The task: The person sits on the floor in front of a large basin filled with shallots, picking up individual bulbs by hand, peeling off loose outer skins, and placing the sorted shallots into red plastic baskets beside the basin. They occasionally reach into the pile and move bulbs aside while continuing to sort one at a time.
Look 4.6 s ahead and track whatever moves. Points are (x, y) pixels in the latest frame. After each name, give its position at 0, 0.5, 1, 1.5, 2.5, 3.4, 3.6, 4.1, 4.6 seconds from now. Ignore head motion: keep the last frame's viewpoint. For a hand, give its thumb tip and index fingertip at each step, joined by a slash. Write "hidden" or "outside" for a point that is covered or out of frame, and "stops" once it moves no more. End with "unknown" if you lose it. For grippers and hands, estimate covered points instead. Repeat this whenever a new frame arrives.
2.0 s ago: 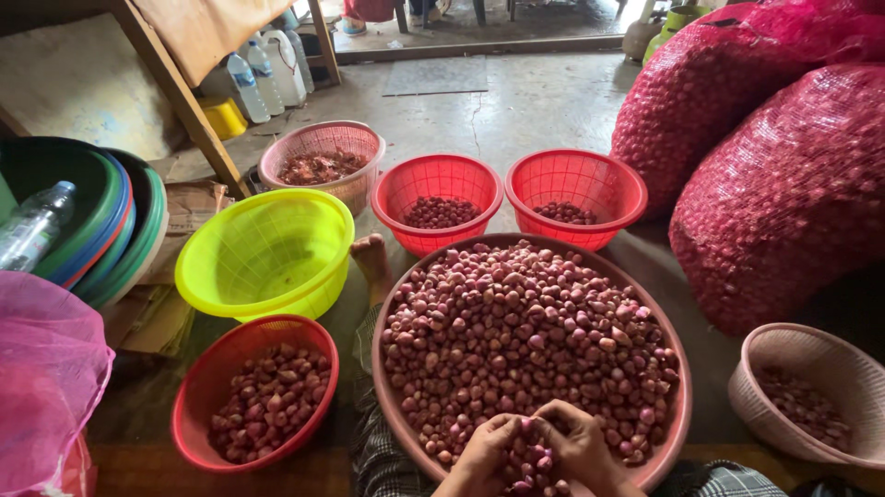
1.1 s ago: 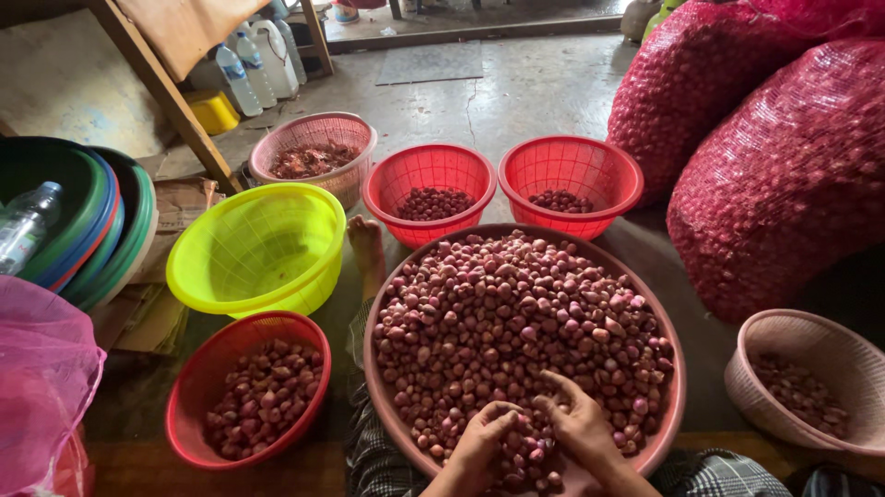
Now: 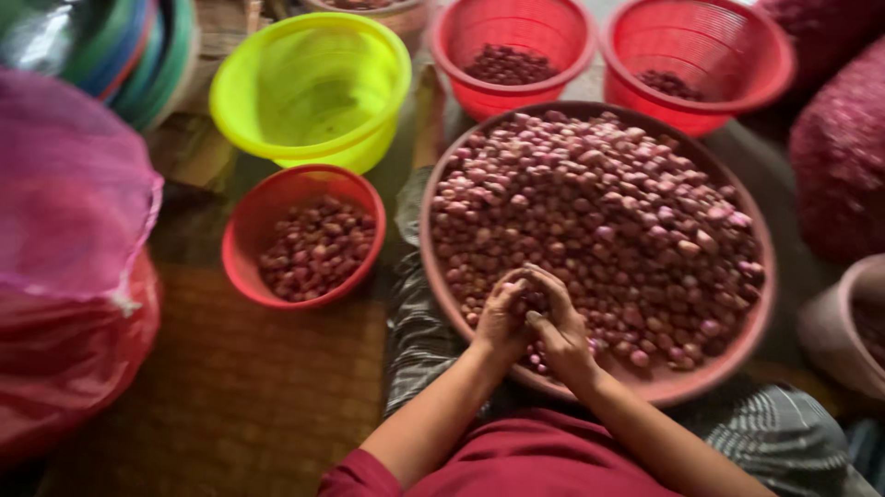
handful of shallots: (528, 300) (324, 233) hidden hidden hidden hidden hidden hidden hidden
handful of shallots: hidden hidden hidden hidden (533, 297) (531, 309) (546, 327) (550, 331) (553, 335)
left hand: (520, 279)/(526, 265) (355, 218)/(334, 216) (517, 308)/(517, 293) (520, 347)/(522, 324) (514, 258)/(546, 272) (554, 309)/(556, 303) (561, 300)/(571, 304) (585, 340)/(583, 337) (566, 345)/(570, 329)
right hand: (543, 313)/(536, 268) (565, 291)/(561, 266) (569, 339)/(562, 329) (546, 297)/(557, 289) (574, 251)/(576, 239) (612, 319)/(617, 301) (627, 312)/(627, 298) (605, 354)/(599, 332) (618, 339)/(613, 333)

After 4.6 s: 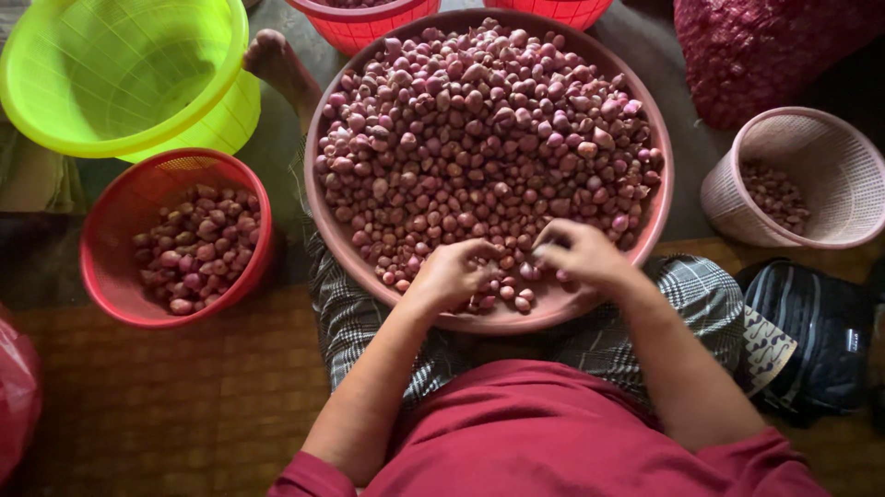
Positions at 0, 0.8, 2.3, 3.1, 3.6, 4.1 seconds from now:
handful of shallots: (481, 266) (463, 264) (472, 252) (449, 235) hidden hidden
left hand: (495, 272)/(496, 255) (472, 233)/(479, 232) (472, 233)/(482, 230) (444, 217)/(454, 210) (299, 195)/(242, 175) (468, 259)/(464, 239)
right hand: (543, 253)/(538, 247) (537, 235)/(538, 214) (520, 249)/(519, 238) (480, 232)/(467, 199) (538, 179)/(529, 162) (567, 230)/(546, 219)

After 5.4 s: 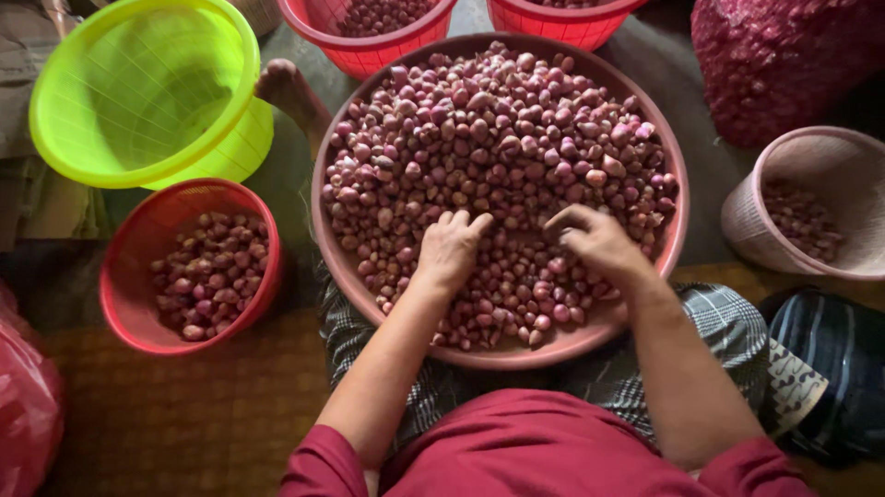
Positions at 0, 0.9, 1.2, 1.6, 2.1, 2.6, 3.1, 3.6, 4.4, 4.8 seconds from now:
handful of shallots: hidden hidden hidden (473, 236) (476, 276) (476, 272) (473, 276) (481, 269) (460, 250) (473, 270)
left hand: (468, 236)/(488, 218) (469, 245)/(478, 240) (468, 248)/(478, 238) (477, 237)/(475, 233) (463, 237)/(487, 248) (465, 241)/(489, 245) (455, 240)/(482, 242) (438, 234)/(485, 232) (445, 233)/(461, 240) (449, 238)/(471, 252)
right hand: (561, 239)/(545, 229) (517, 218)/(506, 210) (522, 232)/(523, 216) (541, 210)/(526, 204) (529, 177)/(527, 159) (518, 161)/(517, 134) (525, 199)/(522, 177) (519, 223)/(517, 215) (499, 234)/(497, 229) (484, 265)/(474, 245)

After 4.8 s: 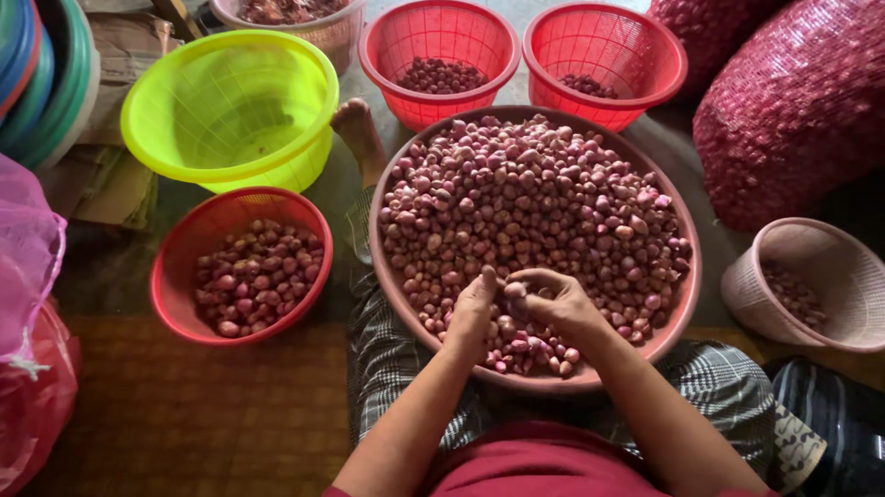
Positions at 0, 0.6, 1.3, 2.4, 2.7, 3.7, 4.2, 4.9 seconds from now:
handful of shallots: (507, 304) (508, 310) (506, 305) (355, 255) hidden hidden hidden hidden
left hand: (487, 271)/(505, 287) (494, 278)/(512, 288) (489, 277)/(511, 282) (304, 232)/(322, 225) (341, 248)/(330, 228) (479, 308)/(477, 300) (512, 339)/(523, 331) (516, 303)/(524, 305)
right hand: (521, 298)/(511, 280) (525, 285)/(513, 267) (542, 273)/(527, 256) (370, 219)/(345, 209) (405, 268)/(394, 252) (570, 284)/(559, 273) (563, 307)/(557, 295) (576, 301)/(567, 293)

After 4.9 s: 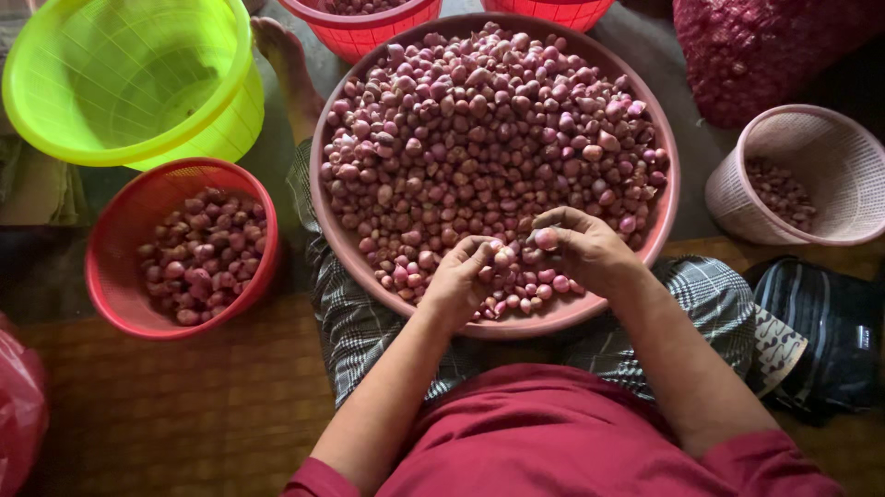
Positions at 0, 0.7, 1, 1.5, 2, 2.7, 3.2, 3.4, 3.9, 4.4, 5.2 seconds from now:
handful of shallots: (494, 257) (500, 254) (474, 245) (478, 256) (505, 260) (496, 262) hidden hidden hidden hidden hidden
left hand: (485, 243)/(495, 243) (500, 245)/(497, 247) (474, 235)/(474, 231) (480, 238)/(495, 235) (506, 253)/(509, 232) (476, 240)/(511, 234) (346, 211)/(332, 209) (294, 206)/(227, 190) (465, 275)/(466, 269) (477, 254)/(489, 236) (455, 233)/(481, 231)
right hand: (547, 233)/(537, 225) (523, 255)/(512, 241) (563, 249)/(557, 238) (543, 279)/(538, 257) (566, 215)/(522, 225) (544, 243)/(535, 235) (530, 238)/(520, 229) (524, 235)/(516, 224) (499, 275)/(496, 261) (515, 282)/(520, 264) (536, 200)/(508, 199)

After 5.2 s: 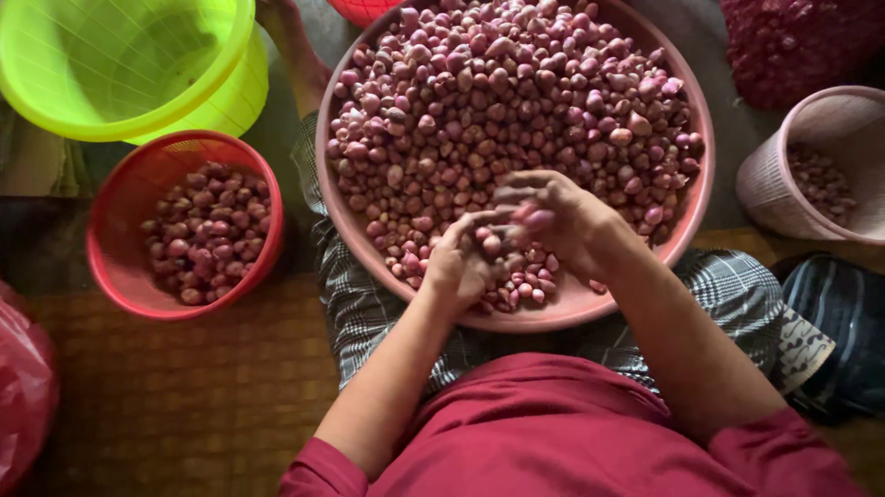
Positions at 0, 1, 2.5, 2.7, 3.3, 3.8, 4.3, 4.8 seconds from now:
handful of shallots: (489, 243) (490, 251) (510, 238) hidden hidden hidden (519, 224) (517, 206)
left hand: (467, 217)/(494, 215) (491, 227)/(500, 233) (524, 230)/(521, 226) (532, 238)/(526, 230) (531, 235)/(523, 232) (538, 254)/(539, 247) (527, 218)/(533, 216) (467, 168)/(494, 161)
right hand: (556, 187)/(525, 183) (588, 239)/(593, 231) (577, 261)/(577, 238) (579, 266)/(569, 250) (605, 237)/(596, 233) (564, 244)/(572, 232) (558, 223)/(546, 225) (553, 181)/(536, 190)

